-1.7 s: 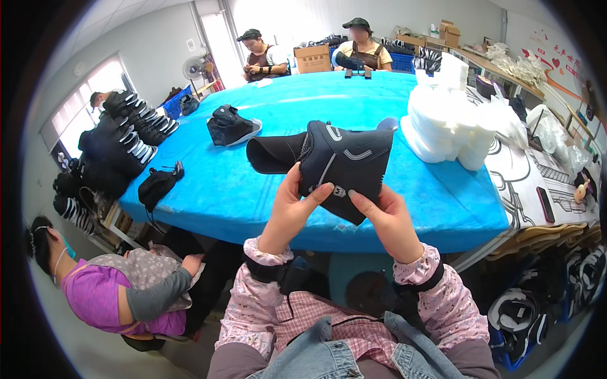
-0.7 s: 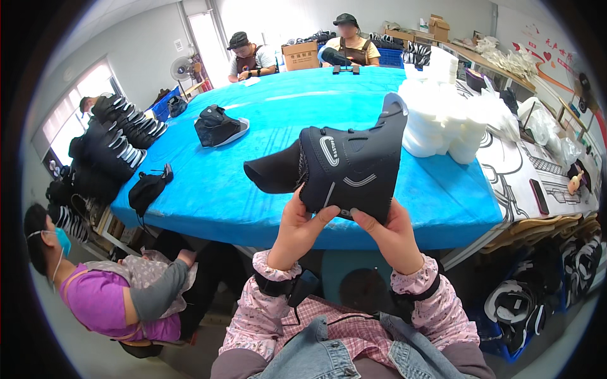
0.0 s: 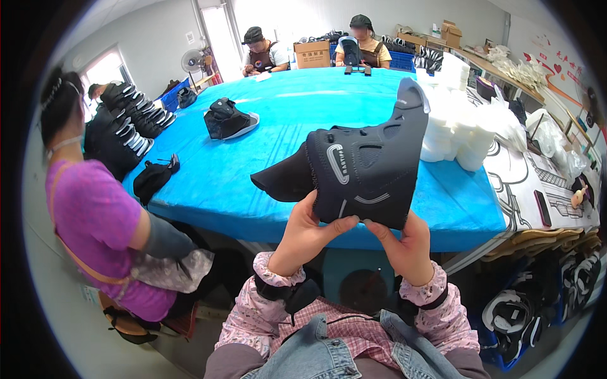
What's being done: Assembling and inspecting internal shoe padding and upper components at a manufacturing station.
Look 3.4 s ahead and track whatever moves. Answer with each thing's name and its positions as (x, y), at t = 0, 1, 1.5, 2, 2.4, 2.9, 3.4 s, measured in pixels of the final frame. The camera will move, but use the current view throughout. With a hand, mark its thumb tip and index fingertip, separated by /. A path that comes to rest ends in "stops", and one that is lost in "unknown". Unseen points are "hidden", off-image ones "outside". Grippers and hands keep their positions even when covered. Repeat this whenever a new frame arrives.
black shoe upper with lining: (357, 172) (331, 161) (309, 149) (330, 167) (338, 169) (344, 169) (336, 164)
left hand: (355, 219)/(348, 188) (255, 158)/(279, 153) (226, 162)/(239, 162) (251, 155)/(267, 153) (270, 153)/(291, 145) (290, 153)/(303, 144) (261, 146)/(277, 146)
right hand: (370, 224)/(372, 204) (363, 192)/(352, 176) (391, 159)/(391, 152) (351, 198)/(339, 176) (386, 169)/(388, 142) (342, 179)/(352, 154) (355, 168)/(357, 145)

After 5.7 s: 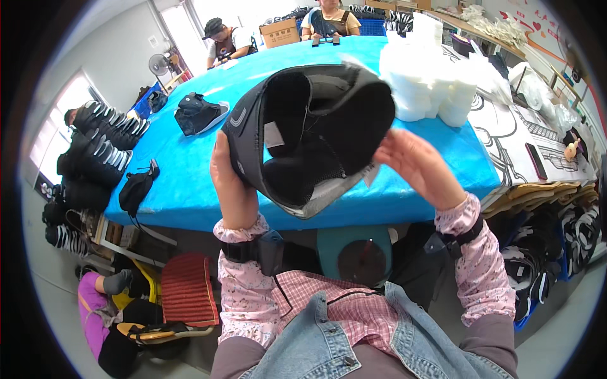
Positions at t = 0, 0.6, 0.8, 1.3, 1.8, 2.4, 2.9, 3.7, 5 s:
black shoe upper with lining: (305, 135) (319, 128) (315, 132) (314, 133) (331, 137) (342, 160) (367, 170) (147, 119) (340, 155)
left hand: (222, 134)/(244, 130) (239, 130)/(253, 128) (228, 130)/(243, 131) (250, 121)/(265, 114) (298, 141)/(285, 136) (344, 196)/(321, 178) (369, 221)/(354, 202) (125, 152)/(121, 156) (272, 142)/(295, 132)
right hand: (402, 128)/(382, 134) (383, 127)/(374, 131) (388, 135)/(374, 134) (328, 161)/(335, 155) (347, 161)/(347, 151) (353, 191)/(344, 190) (367, 209)/(357, 191) (374, 179)/(364, 180) (372, 195)/(339, 177)

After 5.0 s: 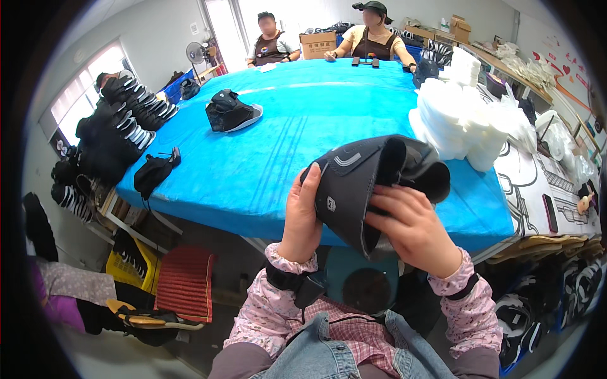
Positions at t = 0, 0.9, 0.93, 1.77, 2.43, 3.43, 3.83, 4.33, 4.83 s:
black shoe upper with lining: (372, 188) (378, 190) (378, 194) (375, 193) (384, 218) stops
left hand: (308, 163)/(331, 156) (301, 159)/(316, 177) (305, 160)/(319, 179) (291, 159)/(303, 176) (310, 167)/(322, 191) (312, 175)/(337, 175) (304, 185)/(335, 197) (308, 198)/(339, 181) (305, 180)/(336, 179)
right hand: (394, 231)/(368, 210) (392, 237)/(375, 219) (388, 241)/(369, 222) (373, 219)/(367, 214) (367, 261)/(357, 251) (375, 269)/(353, 246) (379, 264)/(367, 246) (393, 261)/(379, 249) (382, 250)/(370, 232)

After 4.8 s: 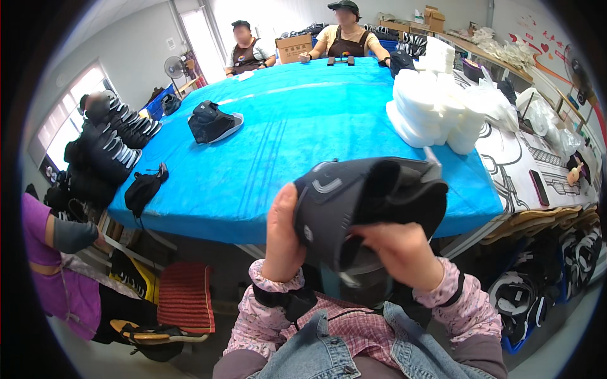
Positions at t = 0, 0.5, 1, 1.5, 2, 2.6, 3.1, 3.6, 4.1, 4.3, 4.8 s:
black shoe upper with lining: (365, 208) (366, 199) (367, 203) (372, 223) (359, 202) (361, 218) (376, 240) (364, 233) (353, 239) (340, 233) (349, 231)
left hand: (286, 179)/(317, 176) (287, 174)/(307, 194) (297, 170)/(313, 190) (305, 196)/(333, 192) (281, 187)/(313, 185) (290, 200)/(324, 191) (303, 217)/(331, 206) (306, 218)/(324, 210) (339, 244)/(342, 229) (327, 243)/(324, 226) (331, 235)/(331, 221)
right hand: (370, 240)/(356, 223) (367, 251)/(357, 236) (359, 251)/(344, 228) (363, 238)/(365, 235) (364, 263)/(353, 240) (363, 244)/(356, 238) (359, 287)/(358, 266) (360, 281)/(360, 258) (374, 255)/(364, 236) (370, 261)/(364, 255) (369, 270)/(352, 252)

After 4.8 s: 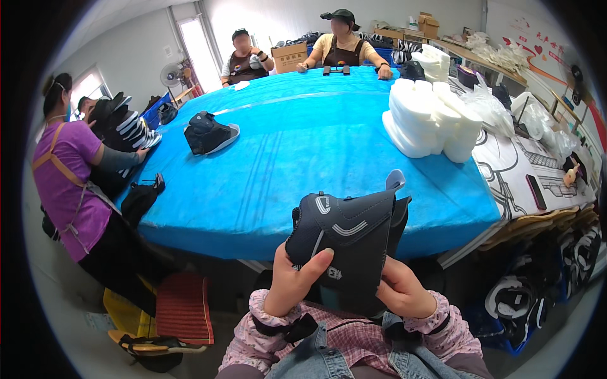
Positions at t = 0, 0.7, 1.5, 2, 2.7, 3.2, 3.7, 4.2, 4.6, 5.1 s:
black shoe upper with lining: (347, 244) (368, 240) (361, 250) (309, 214) (346, 225) (356, 241) (357, 221) (354, 239) (358, 254) (364, 247)
left hand: (330, 248)/(330, 234) (328, 259)/(334, 234) (313, 233)/(335, 228) (254, 220)/(275, 205) (279, 217)/(305, 204) (291, 219)/(320, 209) (278, 206)/(297, 215) (293, 201)/(325, 200) (308, 217)/(325, 216) (336, 178)/(342, 194)
right hand: (368, 281)/(350, 265) (373, 278)/(370, 263) (381, 240)/(401, 220) (374, 373)/(336, 367) (447, 229)/(450, 203) (374, 210)/(389, 195) (371, 240)/(372, 237) (368, 224)/(377, 197) (373, 250)/(371, 239) (377, 212)/(378, 199)

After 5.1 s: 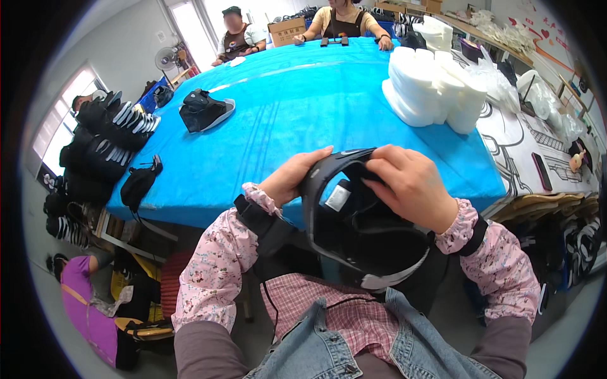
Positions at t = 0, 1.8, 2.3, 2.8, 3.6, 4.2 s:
black shoe upper with lining: (362, 220) (358, 186) (351, 194) (355, 191) (356, 194) (355, 201)
left hand: (332, 147)/(338, 164) (344, 127)/(341, 117) (339, 126)/(331, 130) (353, 134)/(339, 133) (345, 127)/(342, 121) (351, 127)/(344, 129)
right hand: (374, 182)/(375, 168) (367, 131)/(372, 128) (359, 150)/(360, 147) (361, 155)/(365, 151) (350, 162)/(354, 162) (346, 155)/(357, 133)

